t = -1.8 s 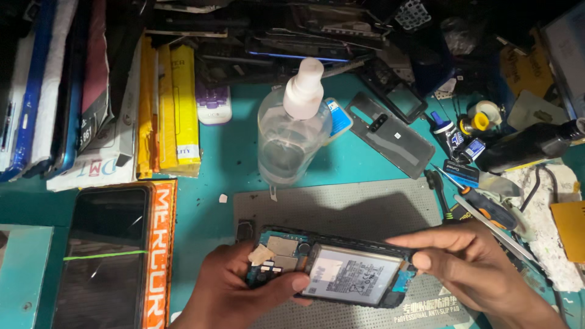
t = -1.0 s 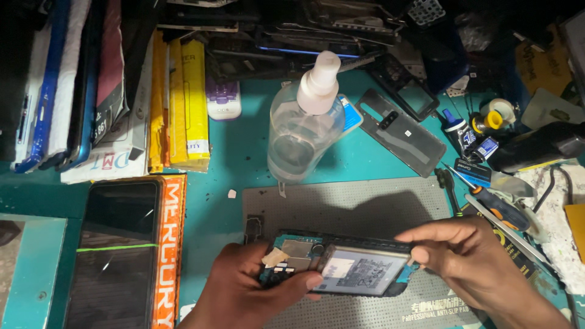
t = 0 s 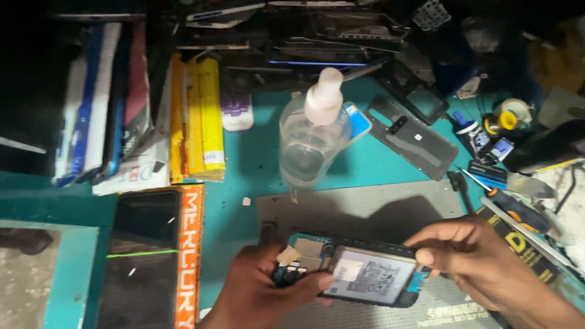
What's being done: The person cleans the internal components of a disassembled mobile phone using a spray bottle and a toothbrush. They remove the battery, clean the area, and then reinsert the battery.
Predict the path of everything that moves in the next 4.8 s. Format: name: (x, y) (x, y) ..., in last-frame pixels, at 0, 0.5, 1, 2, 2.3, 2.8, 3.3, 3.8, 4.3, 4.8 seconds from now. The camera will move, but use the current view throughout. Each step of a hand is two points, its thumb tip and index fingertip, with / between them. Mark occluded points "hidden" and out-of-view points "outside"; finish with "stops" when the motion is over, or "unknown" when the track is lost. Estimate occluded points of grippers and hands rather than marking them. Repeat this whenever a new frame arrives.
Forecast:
opened phone with exposed battery: (352, 271) (352, 271) (360, 271) (372, 284) (372, 284) (373, 287) (375, 292) (377, 294) (379, 304) (371, 278)
left hand: (325, 279)/(326, 258) (328, 282)/(330, 260) (333, 285)/(335, 268) (346, 296)/(340, 280) (348, 295)/(344, 281) (349, 299)/(338, 286) (351, 303)/(342, 287) (349, 303)/(343, 290) (335, 260)/(351, 279) (315, 252)/(341, 255)
right hand: (424, 256)/(412, 247) (415, 256)/(408, 254) (408, 255)/(403, 245) (395, 262)/(385, 259) (394, 260)/(383, 261) (392, 266)/(383, 266) (387, 262)/(385, 263) (387, 264)/(385, 265) (381, 261)/(379, 265) (406, 256)/(381, 245)

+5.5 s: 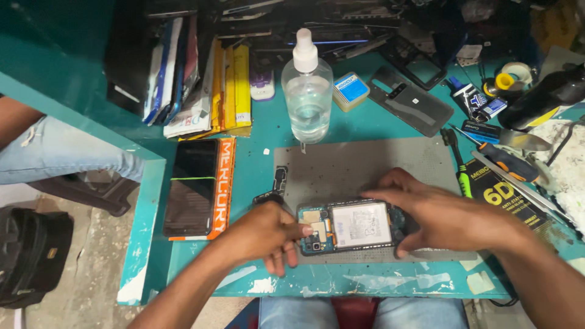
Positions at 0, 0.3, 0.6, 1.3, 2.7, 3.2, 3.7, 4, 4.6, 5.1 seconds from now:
left hand: (307, 230)/(297, 249) (306, 238)/(287, 252) (309, 229)/(284, 232) (348, 254)/(348, 200) (353, 254)/(347, 206) (353, 255)/(350, 205) (353, 254)/(355, 199) (362, 251)/(366, 195) (370, 254)/(376, 201) (368, 252)/(375, 198)
right hand: (402, 258)/(356, 195) (396, 249)/(367, 171) (391, 251)/(387, 167) (392, 264)/(400, 210) (387, 263)/(389, 200) (389, 252)/(396, 201) (385, 249)/(389, 209) (385, 249)/(385, 206) (393, 244)/(394, 207) (393, 241)/(397, 211)

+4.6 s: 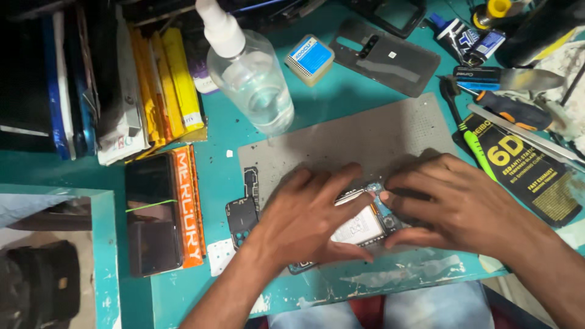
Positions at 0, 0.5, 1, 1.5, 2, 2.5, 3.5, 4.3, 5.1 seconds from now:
opened phone with exposed battery: (340, 228) (344, 229) (344, 228) (341, 223) (346, 217) (346, 224) (348, 221) (342, 222) (315, 227)
clear spray bottle: (249, 75) (249, 75) (249, 75) (249, 75) (249, 75) (249, 75) (568, 287) (511, 200) (509, 177)
left hand: (366, 261)/(366, 195) (364, 259)/(364, 190) (368, 256)/(372, 187) (365, 251)/(363, 187) (369, 246)/(375, 185) (369, 248)/(374, 195) (368, 249)/(374, 192) (365, 249)/(372, 192) (277, 154)/(288, 135)
right hand: (393, 244)/(389, 199) (392, 243)/(393, 205) (399, 242)/(392, 191) (396, 240)/(390, 186) (577, 18)/outside (313, 112)/outside outside (531, 242)/outside (479, 177)/(523, 148)

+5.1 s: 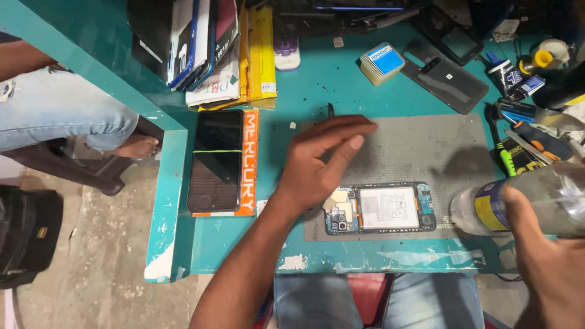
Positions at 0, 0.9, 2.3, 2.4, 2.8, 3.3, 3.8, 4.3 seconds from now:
opened phone with exposed battery: (379, 208) (377, 211) (384, 207) (386, 208) (391, 211) (382, 207) (374, 204) (366, 205)
clear spray bottle: (528, 203) (532, 206) (529, 203) (530, 205) (533, 206) (457, 106) (461, 102) (461, 102)
left hand: (359, 142)/(370, 128) (326, 213)/(331, 205) (354, 222)/(346, 211) (363, 229)/(350, 216) (372, 207)/(377, 195) (362, 239)/(347, 186) (359, 239)/(346, 187) (354, 238)/(341, 195)
right hand: (510, 195)/(547, 178) (511, 198)/(563, 177) (503, 201)/(559, 186) (502, 201)/(559, 187) (505, 200)/outside (424, 114)/(544, 51) (412, 213)/(409, 201) (367, 209)/(359, 196)

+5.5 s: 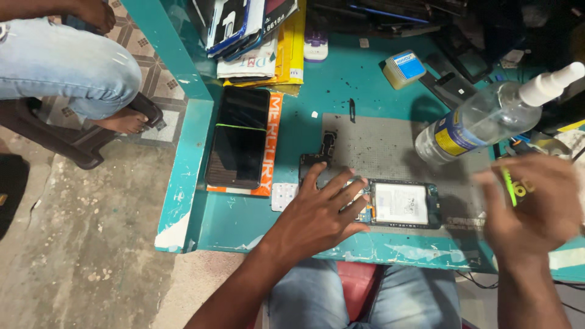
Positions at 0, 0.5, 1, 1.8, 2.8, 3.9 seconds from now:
clear spray bottle: (484, 119) (483, 119) (482, 120) (428, 266) (426, 276) (451, 264)
left hand: (366, 232)/(364, 196) (362, 234)/(369, 205) (364, 235)/(375, 205) (364, 232)/(375, 207) (366, 236)/(375, 208) (371, 230)/(383, 201)
right hand: (475, 176)/(493, 171) (459, 114)/(557, 75) (466, 124)/(557, 97) (430, 259)/(411, 182) (393, 273)/(391, 203) (397, 250)/(394, 179)

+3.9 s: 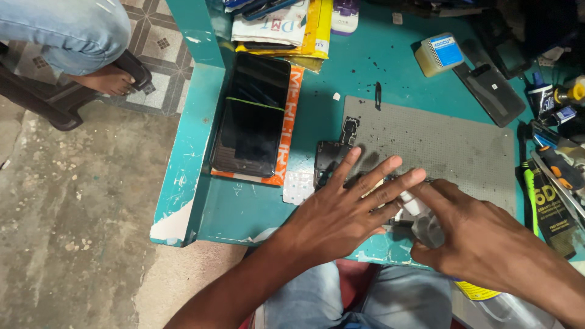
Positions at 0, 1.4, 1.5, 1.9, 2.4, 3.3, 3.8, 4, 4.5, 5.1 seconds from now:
opened phone with exposed battery: (402, 201) (407, 202) (407, 202) (405, 201) (411, 200) stops
clear spray bottle: (464, 271) (458, 280) (458, 280) (457, 280) (561, 203) (541, 127) stops
green and black toothbrush: (528, 177) (528, 177) (528, 177) (528, 177) (528, 177) (496, 211) (480, 228) (460, 179) (452, 148) (433, 133)
left hand: (384, 230)/(399, 199) (382, 227)/(398, 205) (382, 224)/(393, 208) (381, 226)/(402, 200) (375, 231)/(391, 202) (382, 236)/(399, 203) (400, 271)/(394, 198) (400, 275)/(392, 198) (399, 273)/(386, 204) (400, 271)/(392, 202)
right hand: (411, 254)/(412, 176) (405, 253)/(412, 181) (403, 249)/(411, 181) (402, 250)/(413, 175) (583, 172)/(564, 177) (522, 176)/(525, 171) (475, 238)/(473, 219) (432, 199)/(419, 186) (424, 185)/(414, 167) (419, 168)/(403, 164)

